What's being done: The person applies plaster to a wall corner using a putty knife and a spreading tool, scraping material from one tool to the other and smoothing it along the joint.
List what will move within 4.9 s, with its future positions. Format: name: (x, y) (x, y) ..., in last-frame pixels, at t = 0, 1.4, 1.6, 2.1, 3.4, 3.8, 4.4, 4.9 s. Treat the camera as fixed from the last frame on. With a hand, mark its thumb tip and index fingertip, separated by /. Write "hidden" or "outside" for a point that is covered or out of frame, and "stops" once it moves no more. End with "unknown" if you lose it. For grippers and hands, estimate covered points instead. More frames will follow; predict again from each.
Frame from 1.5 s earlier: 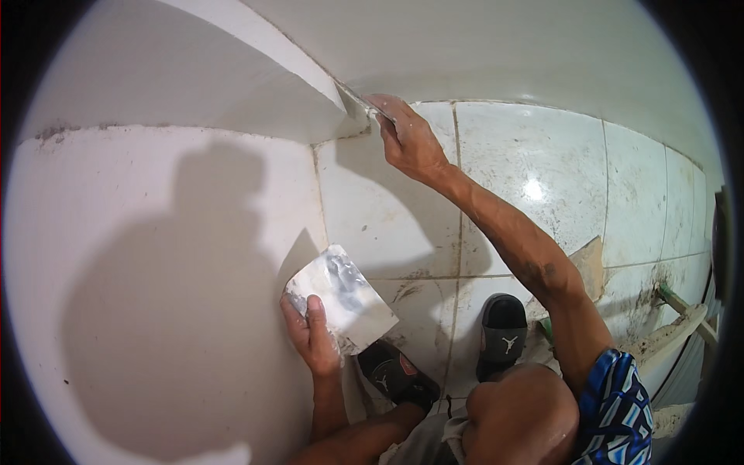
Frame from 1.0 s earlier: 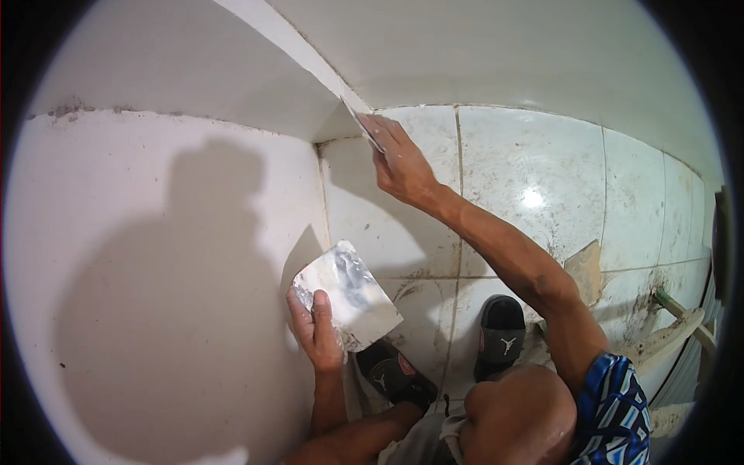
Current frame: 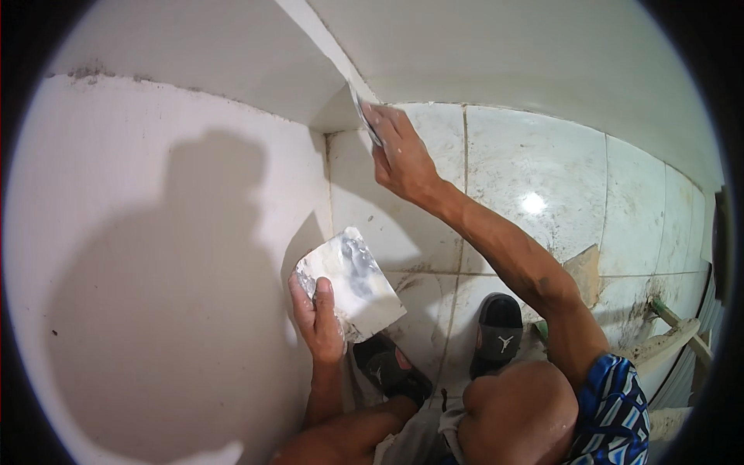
dark metal putty scraper: (365, 115) (351, 78) (338, 122) (353, 71) (357, 75) (391, 103) (371, 124) (382, 95)
right hand: (376, 143)/(360, 109) (366, 116)/(353, 78) (365, 150)/(347, 106) (369, 108)/(354, 72) (375, 94)/(361, 68) (402, 123)/(387, 101) (384, 142)/(370, 117) (394, 111)/(385, 92)

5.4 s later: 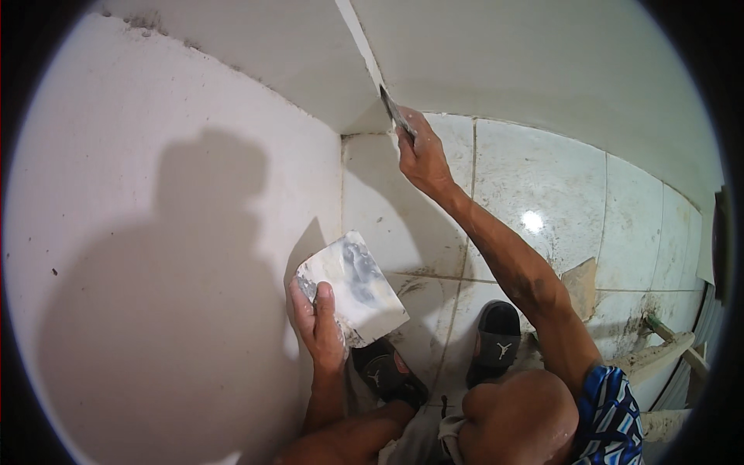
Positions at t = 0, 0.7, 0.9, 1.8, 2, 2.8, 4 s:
dark metal putty scraper: (395, 112) (406, 106) (405, 115) (393, 64) (386, 58) (394, 63) (408, 70)
right hand: (416, 128)/(409, 105) (414, 124)/(408, 101) (413, 134)/(408, 112) (408, 86)/(409, 69) (397, 86)/(397, 61) (408, 85)/(400, 61) (417, 94)/(412, 70)

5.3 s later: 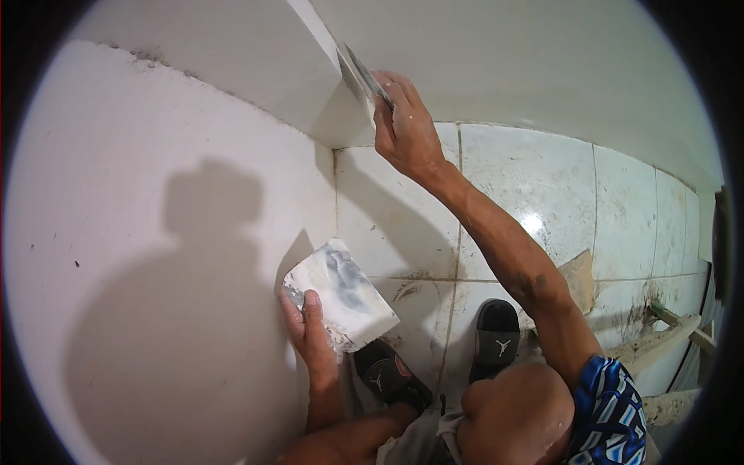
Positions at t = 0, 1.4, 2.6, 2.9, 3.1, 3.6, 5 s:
dark metal putty scraper: (367, 78) (361, 84) (376, 135) (396, 114) (387, 106) (377, 110) (360, 87)
right hand: (379, 107)/(368, 75) (376, 113)/(365, 85) (392, 146)/(381, 128) (408, 131)/(402, 115) (399, 119)/(397, 104) (385, 126)/(380, 103) (375, 108)/(368, 87)

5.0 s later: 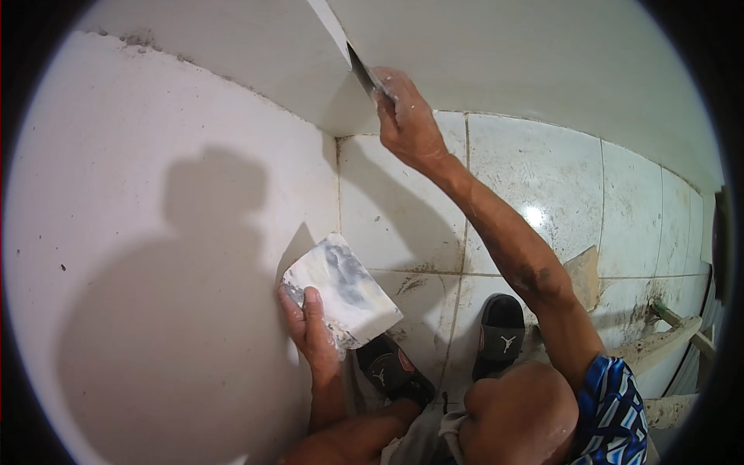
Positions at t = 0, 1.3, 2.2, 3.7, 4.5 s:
dark metal putty scraper: (366, 74) (412, 94) (375, 56) (361, 71) (392, 129)
right hand: (382, 96)/(375, 74) (415, 97)/(414, 108) (384, 82)/(380, 56) (377, 100)/(370, 73) (403, 137)/(392, 114)

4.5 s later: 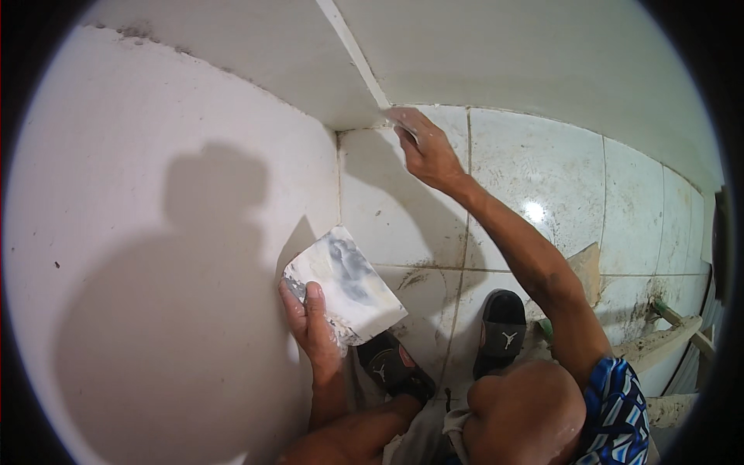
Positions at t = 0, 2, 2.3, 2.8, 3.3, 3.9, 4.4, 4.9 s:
dark metal putty scraper: (395, 121) (421, 123) (440, 67) (382, 5) (374, 34) (367, 36) (380, 49) (343, 47)
right hand: (407, 129)/(395, 106) (420, 130)/(423, 134) (444, 75)/(442, 83) (386, 32)/(396, 24) (381, 61)/(394, 43) (387, 57)/(390, 47) (400, 73)/(398, 55) (370, 78)/(367, 47)

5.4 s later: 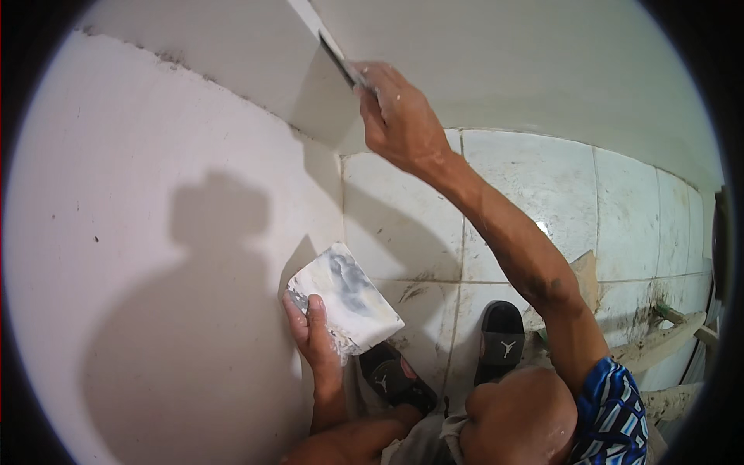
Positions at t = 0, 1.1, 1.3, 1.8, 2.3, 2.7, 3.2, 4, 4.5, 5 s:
dark metal putty scraper: (342, 63) (344, 55) (353, 88) (325, 71) (334, 62) (382, 77) (355, 72) (402, 97) (325, 70) (368, 68)
right hand: (366, 92)/(358, 73) (361, 87)/(356, 70) (375, 114)/(365, 96) (347, 109)/(340, 73) (357, 92)/(351, 70) (395, 92)/(398, 91) (369, 97)/(364, 73) (415, 86)/(405, 98) (344, 108)/(335, 64) (378, 94)/(377, 72)

